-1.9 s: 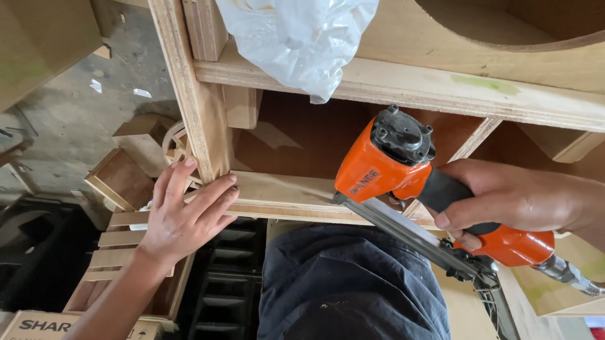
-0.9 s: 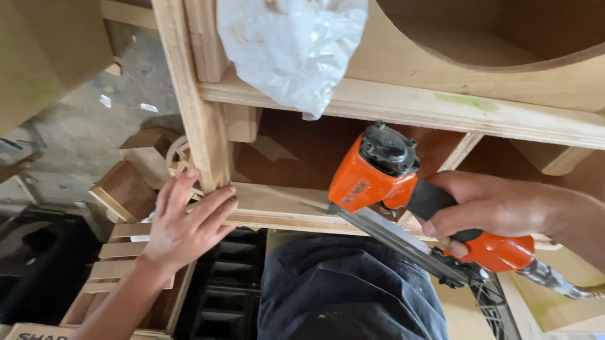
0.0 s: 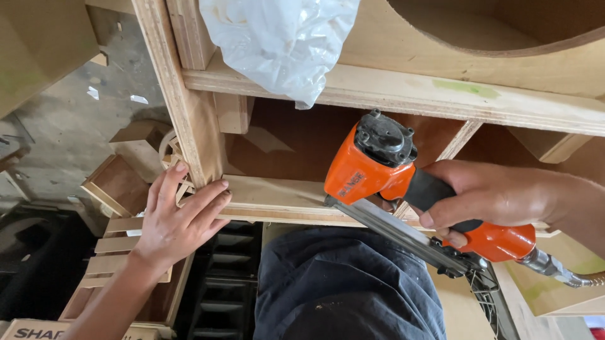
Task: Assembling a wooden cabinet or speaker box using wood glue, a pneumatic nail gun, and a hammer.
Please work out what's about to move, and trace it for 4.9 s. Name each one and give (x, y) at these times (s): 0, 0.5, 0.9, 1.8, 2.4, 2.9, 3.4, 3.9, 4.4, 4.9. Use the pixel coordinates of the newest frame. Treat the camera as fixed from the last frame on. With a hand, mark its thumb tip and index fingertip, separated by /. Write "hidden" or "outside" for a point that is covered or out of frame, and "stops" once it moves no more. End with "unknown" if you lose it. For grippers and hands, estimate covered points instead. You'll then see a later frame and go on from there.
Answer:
orange pneumatic nail gun: (405, 187) (365, 184) (325, 184) (325, 182) (333, 180) (334, 181) (291, 179) (274, 178) (310, 191) (455, 234)
left hand: (239, 210)/(226, 194) (229, 200)/(225, 195) (226, 199)/(221, 194) (228, 202)/(220, 193) (228, 203)/(221, 193) (229, 203)/(221, 193) (225, 205)/(216, 197) (210, 205)/(203, 218) (218, 213)/(194, 215) (226, 218)/(182, 183)
right hand: (423, 225)/(439, 230) (382, 224)/(394, 222) (338, 224)/(351, 220) (339, 221)/(361, 219) (347, 219)/(365, 215) (348, 222)/(361, 216) (306, 217)/(321, 210) (287, 217)/(315, 220) (327, 234)/(326, 219) (459, 281)/(472, 281)

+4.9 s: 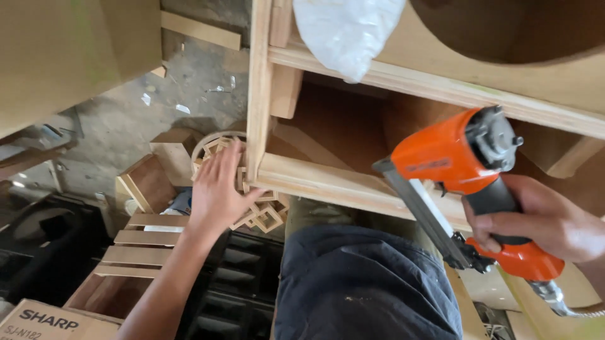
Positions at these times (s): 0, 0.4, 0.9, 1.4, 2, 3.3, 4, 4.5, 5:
orange pneumatic nail gun: (473, 189) (587, 257) outside outside outside (521, 191) outside outside outside
left hand: (265, 188)/(239, 147) (254, 183)/(242, 168) (252, 194)/(242, 174) (434, 220)/(399, 185) (421, 220)/(410, 195) (417, 217)/(390, 181) (411, 208)/(383, 177) (429, 218)/(386, 182) (434, 222)/(393, 186)
right hand: (476, 225)/(487, 233) (572, 290)/(567, 284) outside outside outside (511, 209)/(550, 190) outside outside outside

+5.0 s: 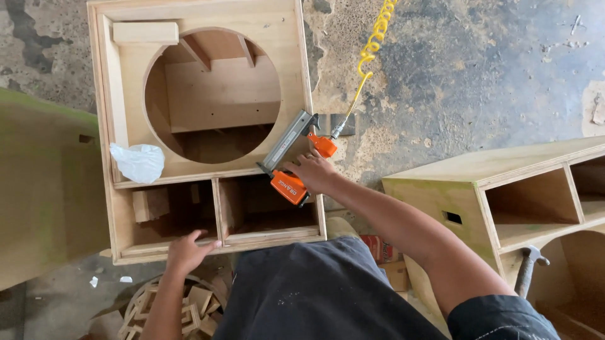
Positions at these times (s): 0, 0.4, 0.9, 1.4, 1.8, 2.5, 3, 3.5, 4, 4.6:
claw hammer: (526, 271) (526, 271) (531, 273) (482, 229) (207, 209) (217, 212) (223, 213) (197, 211) (208, 216) (209, 209)
left hand: (221, 241)/(204, 234) (218, 242)/(203, 235) (218, 240)/(200, 229) (217, 241)/(203, 235) (209, 240)/(201, 238) (179, 256)/(167, 227) (187, 257)/(171, 230) (185, 259)/(172, 243) stops
right hand: (310, 182)/(282, 165) (340, 181)/(343, 158) (511, 279)/(523, 285) (452, 212)/(459, 221) (197, 219)/(204, 204) (205, 222)/(212, 216) (216, 231)/(223, 220) (181, 225)/(194, 210) (191, 232)/(202, 215) (192, 224)/(203, 204)

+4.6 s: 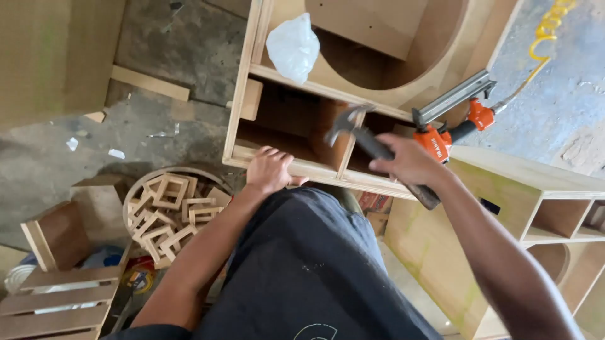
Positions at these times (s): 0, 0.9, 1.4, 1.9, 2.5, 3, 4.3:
orange pneumatic nail gun: (452, 125) (452, 125) (452, 125) (452, 125) (441, 153) (363, 139) (352, 138)
claw hammer: (376, 149) (504, 3) outside stops
left hand: (302, 180)/(289, 162) (306, 181)/(287, 154) (306, 180)/(287, 151) (315, 182)/(294, 156) (312, 181)/(291, 158) (307, 172)/(289, 156) (308, 178)/(286, 162)
right hand: (377, 165)/(375, 143) outside (472, 63)/(477, 46) (464, 148)/(453, 126) (447, 167)/(454, 167) (362, 155)/(365, 158) (348, 146)/(350, 153)

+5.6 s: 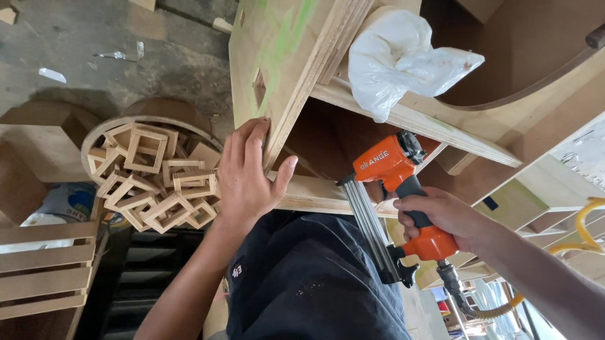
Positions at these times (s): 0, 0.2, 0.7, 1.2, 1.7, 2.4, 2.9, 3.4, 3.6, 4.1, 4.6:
orange pneumatic nail gun: (402, 191) (403, 191) (398, 189) (396, 187) (395, 201) (365, 187) (363, 185) (336, 176) stops
left hand: (296, 161)/(269, 125) (296, 159)/(268, 125) (296, 157)/(268, 125) (294, 157)/(267, 126) (292, 159)/(267, 125) (282, 161)/(266, 126) (266, 169)/(261, 130) (206, 189)/(231, 152) (208, 186)/(231, 151) (215, 183)/(237, 150) (218, 180)/(239, 147)
right hand: (395, 207)/(398, 212) (396, 206)/(399, 210) (393, 205)/(396, 209) (388, 202)/(390, 206) (389, 224)/(407, 240) (362, 211)/(369, 218) (361, 211)/(367, 217) (337, 207)/(343, 209) stops

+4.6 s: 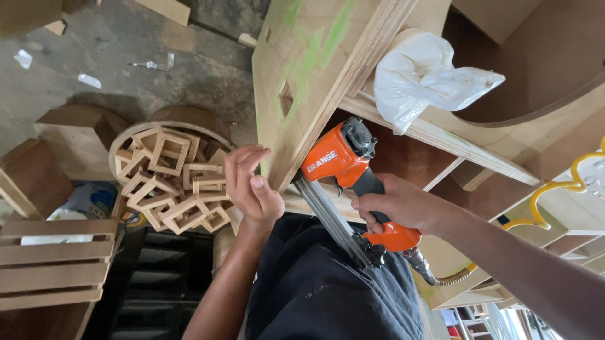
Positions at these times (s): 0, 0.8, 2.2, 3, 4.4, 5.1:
orange pneumatic nail gun: (359, 184) (472, 231) outside (580, 328) (586, 263) outside
left hand: (254, 179)/(271, 151) (351, 246)/(347, 229) outside outside/(539, 327) (576, 307)/(567, 279) (436, 208)/(390, 221)
right hand: (356, 210)/(360, 212) (463, 253)/(450, 240) outside outside/(566, 337) outside outside

